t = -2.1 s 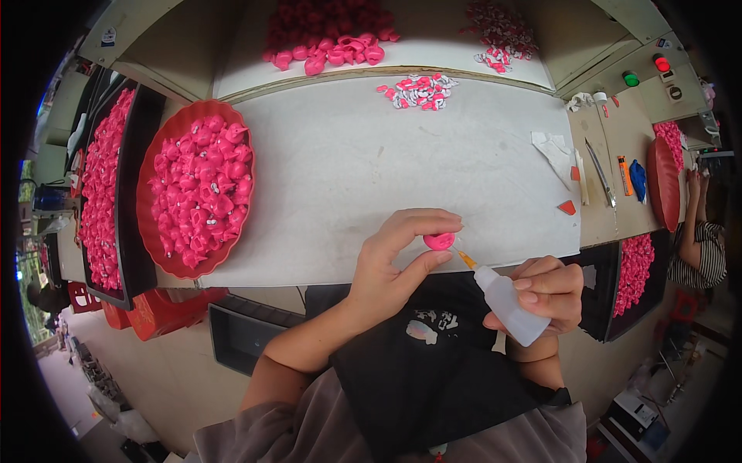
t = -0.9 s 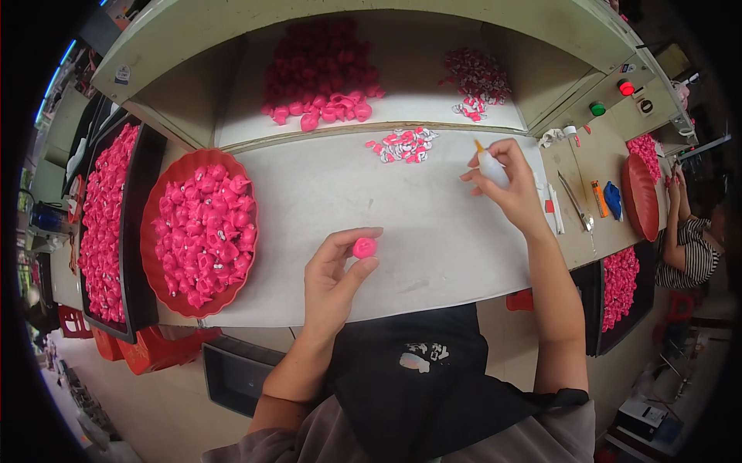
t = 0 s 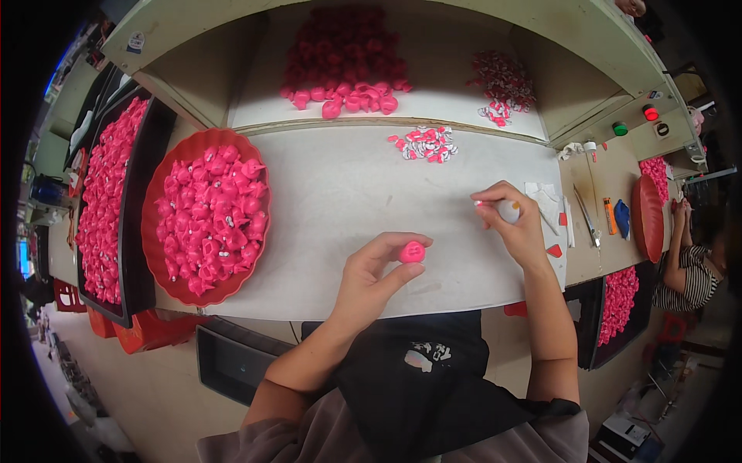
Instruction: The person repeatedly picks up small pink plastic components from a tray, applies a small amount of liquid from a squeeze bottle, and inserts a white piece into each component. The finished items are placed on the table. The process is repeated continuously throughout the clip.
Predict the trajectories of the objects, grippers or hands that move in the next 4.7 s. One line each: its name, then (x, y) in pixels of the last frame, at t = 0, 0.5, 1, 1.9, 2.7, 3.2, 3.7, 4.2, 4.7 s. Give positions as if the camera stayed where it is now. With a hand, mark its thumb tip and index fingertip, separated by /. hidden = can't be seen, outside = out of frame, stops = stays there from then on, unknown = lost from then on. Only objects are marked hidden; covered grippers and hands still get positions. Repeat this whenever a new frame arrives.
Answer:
translucent squeeze bottle with orange needle tip: (508, 211) (511, 266) (497, 293) (493, 310) (497, 319) (499, 324) (496, 299) (476, 307) (504, 289)
pink plastic component: (412, 252) (440, 270) (443, 278) (457, 297) (460, 308) (462, 311) (459, 287) (449, 278) (448, 269)
small white and pink insert: (478, 203) (468, 261) (452, 274) hidden hidden hidden (469, 287) (452, 281) hidden
left hand: (421, 268)/(421, 242) (445, 287)/(448, 259) (449, 290)/(454, 266) (459, 301)/(475, 286) (461, 312)/(477, 298) (465, 316)/(479, 301) (454, 291)/(459, 271) (447, 283)/(455, 263) (437, 269)/(454, 255)
right hand: (478, 211)/(473, 200) (468, 272)/(472, 257) (454, 287)/(459, 272) (453, 311)/(460, 283) (455, 323)/(461, 295) (458, 322)/(462, 298) (449, 300)/(466, 271) (443, 287)/(455, 269) (465, 287)/(478, 259)

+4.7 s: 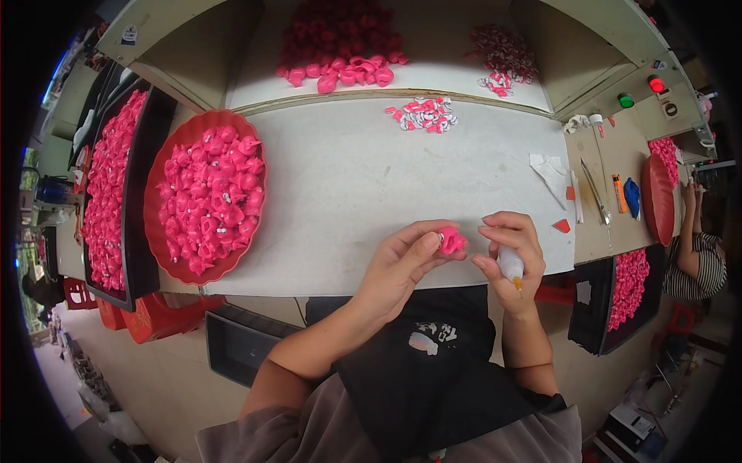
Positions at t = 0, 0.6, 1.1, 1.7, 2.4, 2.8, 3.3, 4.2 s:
translucent squeeze bottle with orange needle tip: (510, 263) (526, 242) (524, 247) (511, 234) (571, 271) (519, 302) (510, 300) (510, 298)
pink plastic component: hidden hidden hidden (401, 204) (432, 234) (440, 245) stops
left hand: (439, 239)/(458, 227) (256, 132)/(258, 96) (407, 52)/(410, 37) (390, 194)/(398, 182) (438, 252)/(437, 218) (448, 263)/(448, 229) (443, 260)/(446, 232) (442, 260)/(447, 232)
right hand: (469, 260)/(483, 231) (497, 236)/(505, 218) (498, 246)/(514, 216) (499, 244)/(506, 209) (566, 288)/(582, 260) (480, 324)/(531, 293) (470, 316)/(519, 291) (470, 317)/(518, 289)

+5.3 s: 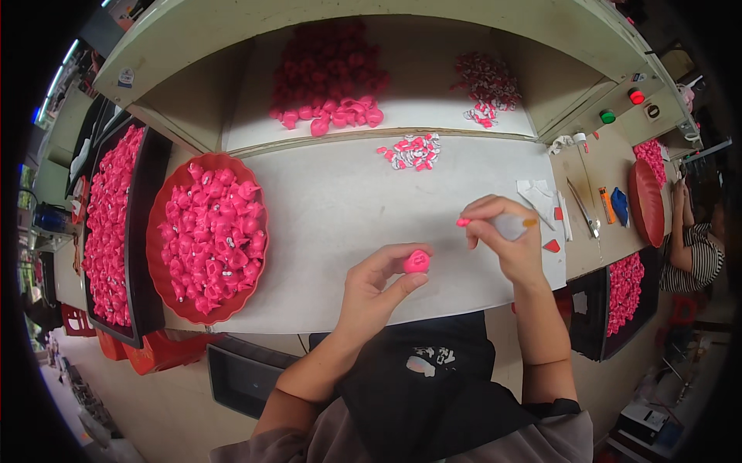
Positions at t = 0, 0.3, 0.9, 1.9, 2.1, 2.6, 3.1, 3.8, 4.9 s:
translucent squeeze bottle with orange needle tip: (509, 227) (500, 278) (498, 299) (496, 324) (497, 328) (493, 325) (489, 313) (484, 283) (482, 296)
pink plastic component: (416, 262) (441, 282) (447, 291) (457, 313) (457, 315) (454, 313) (451, 303) (436, 274) (439, 289)
small white and pink insert: (463, 222) (452, 274) (448, 282) hidden hidden hidden hidden (448, 273) hidden
left hand: (424, 277)/(425, 250) (446, 297)/(448, 269) (448, 298)/(457, 278) (457, 319)/(470, 305) (457, 322)/(470, 310) (455, 318)/(469, 306) (450, 307)/(465, 294) (438, 287)/(434, 259) (439, 298)/(450, 269)
right hand: (468, 219)/(466, 213) (456, 279)/(458, 270) (456, 306)/(458, 284) (456, 325)/(455, 305) (456, 327)/(455, 308) (451, 325)/(452, 306) (446, 316)/(449, 291) (448, 296)/(453, 264) (441, 307)/(442, 281)

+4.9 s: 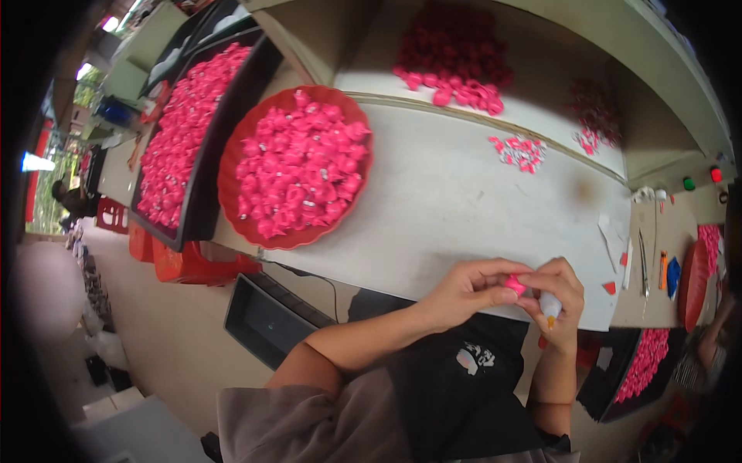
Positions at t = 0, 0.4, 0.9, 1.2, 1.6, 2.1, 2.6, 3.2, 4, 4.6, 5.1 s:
translucent squeeze bottle with orange needle tip: (550, 304) (540, 306) (581, 290) (588, 280) (616, 304) (569, 344) (556, 344) (558, 343) (582, 185) (570, 174) (552, 170)
pink plastic component: (515, 285) (470, 255) hidden hidden hidden hidden hidden hidden hidden hidden hidden
pink plastic component: hidden hidden hidden (517, 98) (520, 263) (508, 281) (511, 283) (515, 282) (493, 250) (488, 246) (494, 257)
left hand: (513, 293)/(529, 270) (472, 276)/(482, 244) (482, 110)/(505, 108) (515, 109)/(524, 98) (522, 267)/(532, 251) (508, 299)/(521, 271) (509, 298)/(522, 273) (512, 294)/(527, 270) (496, 266)/(505, 239) (494, 263)/(500, 237) unknown
right hand: (509, 303)/(521, 278) (502, 306)/(512, 275) (556, 283)/(578, 252) (575, 288)/(594, 261) (612, 314)/(623, 297) (535, 352)/(578, 337) (523, 349)/(567, 337) (519, 351)/(570, 338) (565, 184)/(567, 170) (551, 171)/(556, 164) (540, 173)/(544, 162)

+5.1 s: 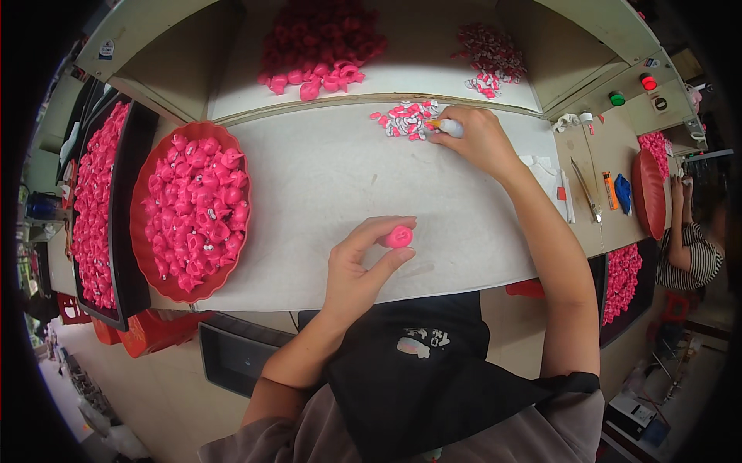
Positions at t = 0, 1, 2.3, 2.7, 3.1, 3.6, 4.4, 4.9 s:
translucent squeeze bottle with orange needle tip: (451, 127) (479, 254) (484, 303) (484, 307) (484, 312) (481, 310) (469, 291) (468, 281)
pink plastic component: (402, 243) (423, 261) (444, 287) (443, 291) (444, 294) (441, 293) (427, 266) (421, 262)
small white and pink insert: hidden (431, 255) hidden hidden hidden hidden (438, 264) (423, 271)
right hand: (438, 135)/(441, 122) (434, 263)/(434, 251) (444, 300)/(441, 273) (443, 305)/(442, 279) (445, 306)/(443, 283) (444, 304)/(440, 282) (428, 281)/(445, 256) (431, 278)/(441, 248)

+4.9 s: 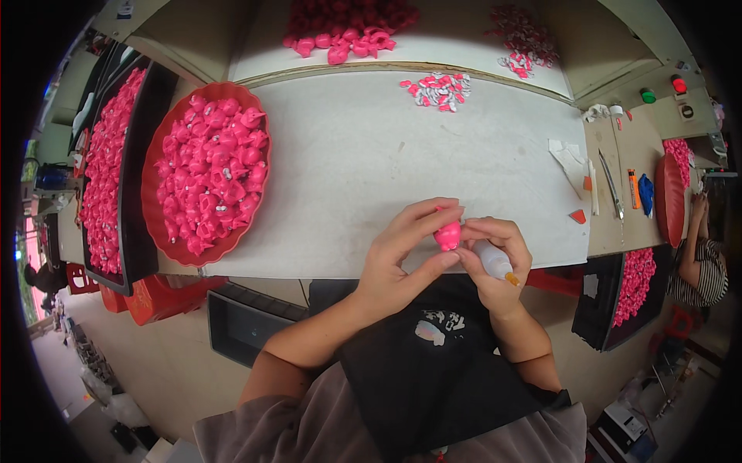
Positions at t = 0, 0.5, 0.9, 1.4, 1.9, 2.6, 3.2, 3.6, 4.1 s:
translucent squeeze bottle with orange needle tip: (494, 260) (526, 226) (549, 238) (544, 215) (580, 246) (538, 289) (532, 291) (533, 291) (564, 272)
pink plastic component: hidden hidden hidden (461, 147) (458, 215) (464, 229) (465, 232) (467, 234) (454, 223)
left hand: (454, 256)/(457, 213) (229, 140)/(211, 82) (408, 16)/outside (448, 132)/(459, 127) (458, 224)/(464, 198) (466, 248)/(474, 217) (467, 249)/(476, 221) (468, 252)/(479, 223) (456, 240)/(463, 210)
right hand: (455, 253)/(469, 222) (497, 226)/(512, 191) (534, 244)/(551, 216) (533, 228)/(540, 189) (571, 256)/(585, 234) (496, 306)/(546, 281) (496, 308)/(540, 281) (496, 309)/(540, 280) (531, 280)/(568, 257)

